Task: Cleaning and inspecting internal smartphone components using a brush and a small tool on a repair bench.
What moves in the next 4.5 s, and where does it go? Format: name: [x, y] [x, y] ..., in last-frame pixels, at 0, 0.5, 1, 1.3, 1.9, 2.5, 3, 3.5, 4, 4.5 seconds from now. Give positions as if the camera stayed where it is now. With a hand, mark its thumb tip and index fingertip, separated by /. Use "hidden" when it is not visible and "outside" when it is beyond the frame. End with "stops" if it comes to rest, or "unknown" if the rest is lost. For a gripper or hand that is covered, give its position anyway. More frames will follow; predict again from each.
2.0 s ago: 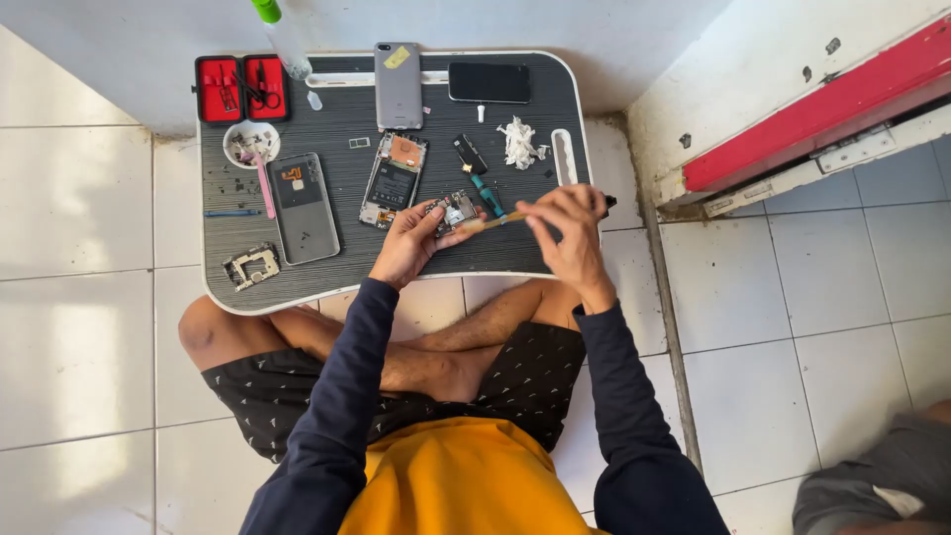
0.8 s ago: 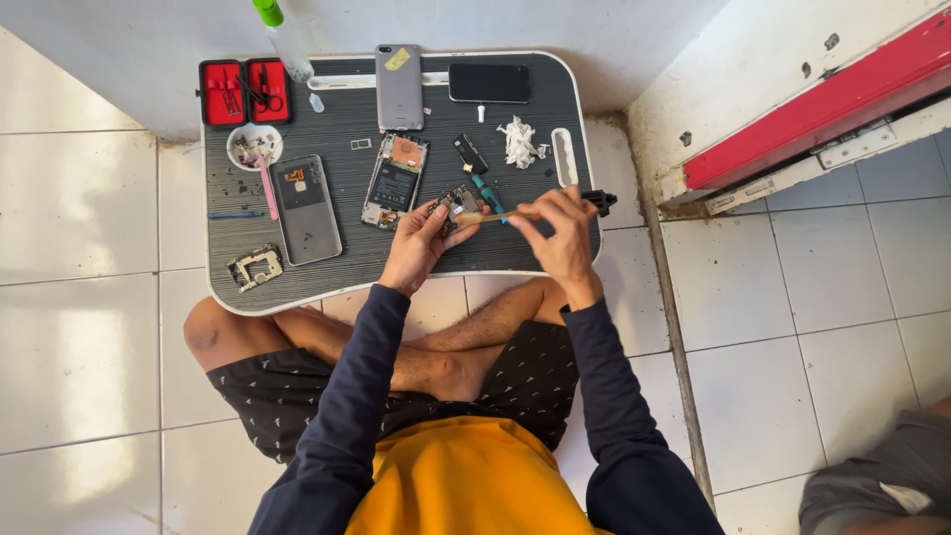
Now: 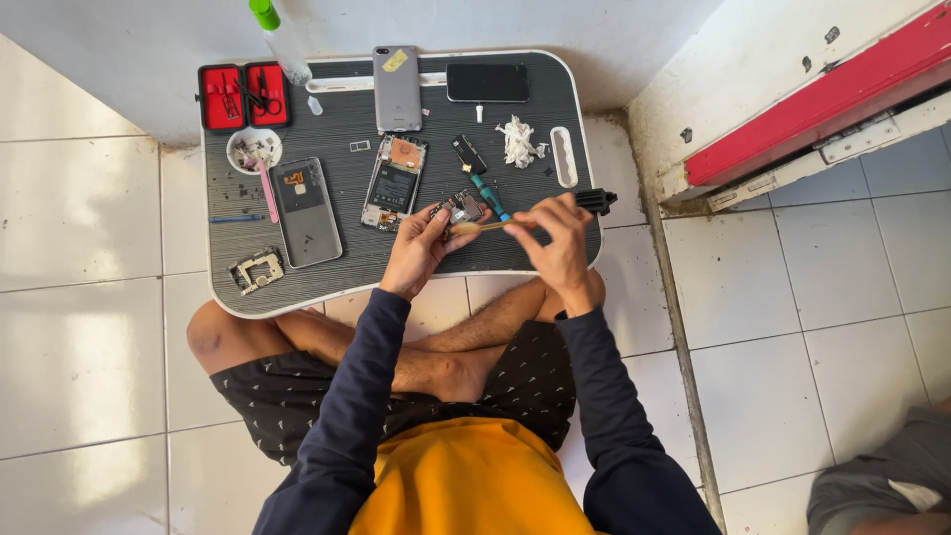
amber toothbrush: [501, 226] [516, 214] [501, 226] [539, 204] [521, 221] [486, 216] [497, 213] [498, 232] [494, 231] [522, 217]
right hand: [507, 227]/[515, 222] [526, 217]/[534, 215] [505, 227]/[515, 223] [542, 212]/[552, 213] [533, 234]/[533, 226] [500, 241]/[497, 231] [511, 243]/[506, 232] [513, 255]/[506, 247] stops

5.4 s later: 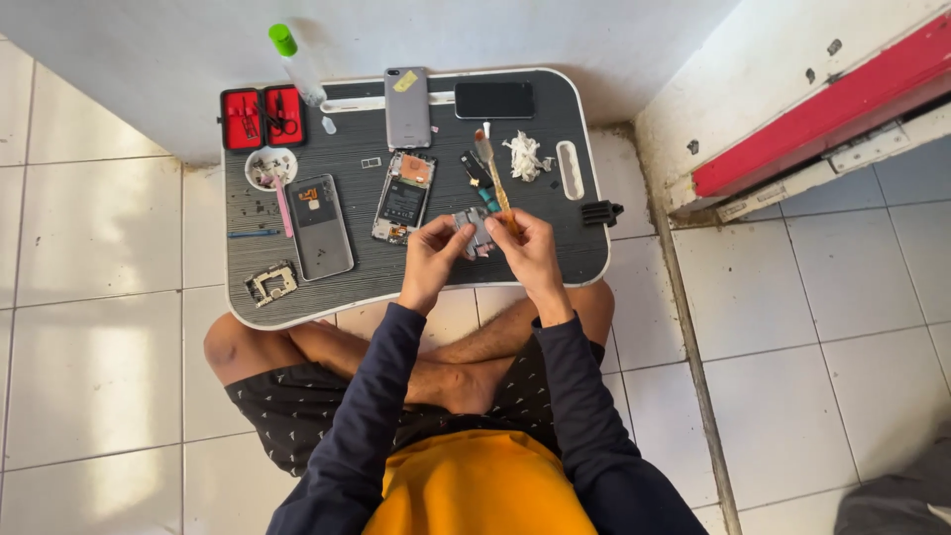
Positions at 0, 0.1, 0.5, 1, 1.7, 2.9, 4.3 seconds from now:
amber toothbrush: [498, 183] [509, 179] [511, 188] [513, 177] [518, 238] [478, 242] [506, 219]
phone circuit board: [474, 232] [470, 225] [472, 218] [470, 219] [470, 203] stops
left hand: [474, 228]/[473, 228] [466, 224]/[464, 224] [468, 220]/[465, 225] [476, 223]/[475, 224] [456, 212]/[469, 207] [456, 221]/[471, 205] [452, 216]/[461, 225]
right hand: [487, 222]/[489, 226] [494, 222]/[495, 221] [489, 228]/[489, 229] [493, 219]/[492, 219] [529, 265]/[517, 254] [489, 269]/[483, 251] [511, 244]/[511, 228]

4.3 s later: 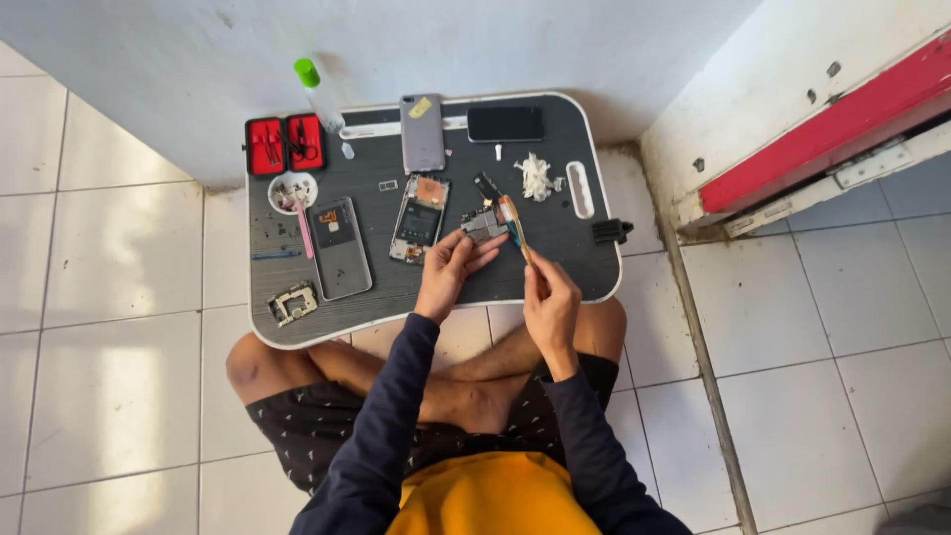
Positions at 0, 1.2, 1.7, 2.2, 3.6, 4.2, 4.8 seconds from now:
amber toothbrush: [522, 241] [514, 208] [511, 221] [504, 246] [462, 249] [500, 226] [500, 230]
phone circuit board: [484, 226] [481, 232] [483, 225] [444, 221] [462, 205] [464, 213] [462, 222]
left hand: [469, 238]/[477, 247] [464, 236]/[479, 234] [467, 229]/[459, 209] [406, 208]/[456, 187] [409, 189]/[472, 169] [456, 198]/[490, 187] [478, 222]/[491, 217]
right hand: [527, 265]/[527, 250] [493, 247]/[494, 249] [497, 242]/[503, 249] [515, 280]/[507, 262] [475, 282]/[465, 256] [511, 264]/[504, 239] [509, 263]/[503, 239]

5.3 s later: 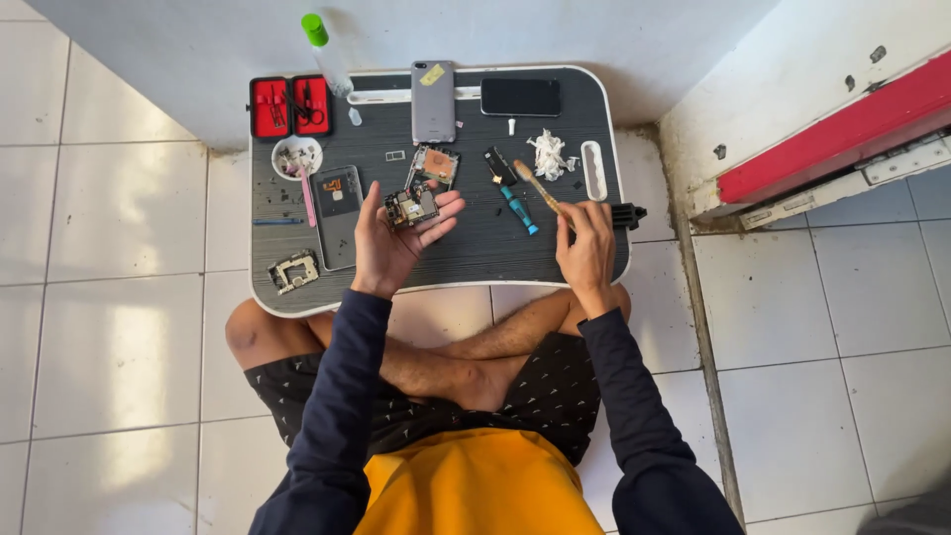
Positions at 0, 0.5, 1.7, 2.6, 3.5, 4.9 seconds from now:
phone circuit board: [412, 207] [389, 206] [431, 222] [472, 227] [474, 230] [434, 236]
gray phone back cover: [337, 211] [337, 211] [337, 211] [337, 211] [353, 209] [359, 196]
left hand: [375, 182]/[439, 182] [340, 183]/[413, 180] [398, 204]/[455, 196] [382, 260]/[383, 248] [370, 256]/[368, 261] [346, 269]/[330, 253]
right hand: [562, 216]/[559, 208] [549, 221]/[558, 211] [552, 235]/[556, 218] [490, 233]/[484, 241] [490, 237]/[485, 244] [454, 242]/[449, 249]

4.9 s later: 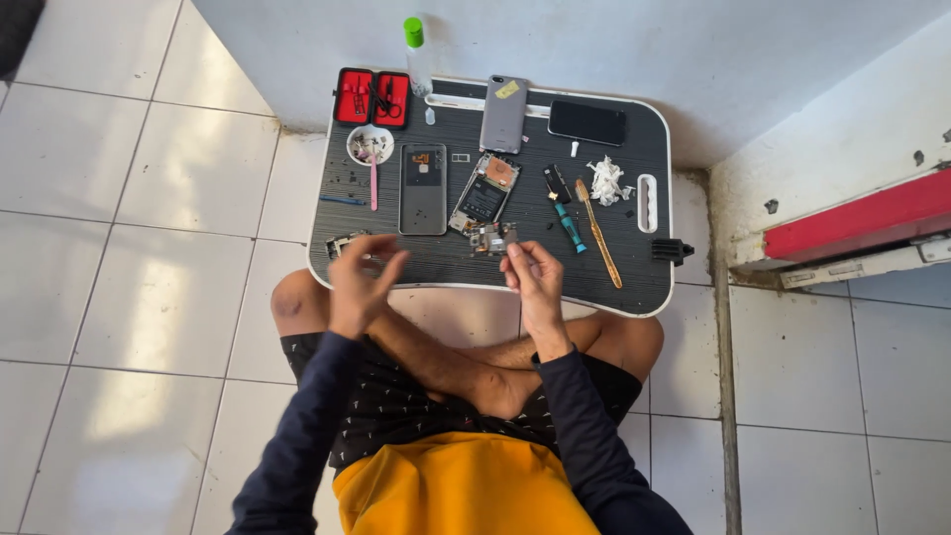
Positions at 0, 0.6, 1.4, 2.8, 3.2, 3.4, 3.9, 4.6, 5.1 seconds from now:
phone circuit board: [493, 238] [506, 233] [493, 242] [436, 261] [370, 262] stops
small metal phone bracket: [342, 245] [366, 229] stops
open phone chassis: [484, 196] [484, 196] [484, 196] [484, 196] [484, 196] [484, 196] [484, 196] [494, 195] [508, 206]
left hand: [407, 255]/[395, 237] [369, 247]/[358, 214] [474, 252]/[477, 250] [418, 270]/[420, 269] [357, 268]/[355, 270] [354, 274]/[348, 277] [353, 272]/[342, 281] [508, 227]/[470, 184] [517, 225]/[483, 193]
right hand: [511, 247]/[505, 253] [524, 241]/[518, 247] [509, 252]/[503, 262] [516, 257]/[506, 253] [539, 241]/[529, 234] [538, 242]/[529, 237] [538, 245]/[528, 240] stops

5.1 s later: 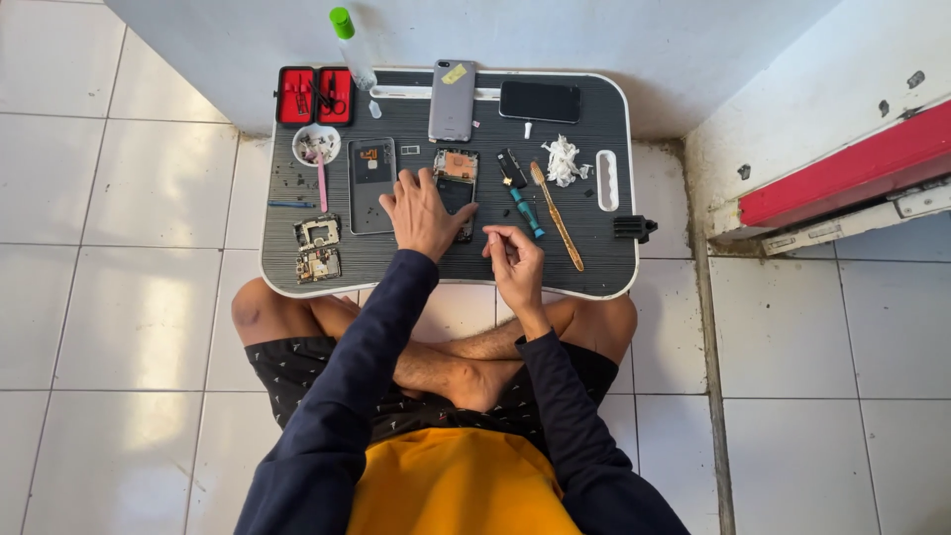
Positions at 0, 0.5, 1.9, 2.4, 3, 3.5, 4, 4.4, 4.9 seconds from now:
amber toothbrush: [556, 214] [556, 214] [556, 214] [556, 214] [556, 214] [556, 214] [557, 215] [573, 212] [492, 240]
black phone battery: [455, 198] [455, 201] [462, 147] [477, 202] [493, 221] [482, 224] [468, 223] [458, 221] [469, 219]
left hand: [469, 212]/[430, 183] [451, 225]/[452, 185] [449, 150]/[443, 151] [456, 208]/[455, 200] [454, 244]/[450, 232] [452, 225]/[463, 223] [459, 230]/[466, 215] [444, 231]/[459, 208] [450, 230]/[463, 207]
right hand: [493, 235]/[482, 231] [493, 237]/[481, 234] [493, 231]/[480, 227] [488, 200]/[483, 208] [494, 223]/[491, 232] [482, 225]/[480, 229] [555, 232]/[570, 216] [586, 231]/[584, 229] [515, 258]/[501, 249]

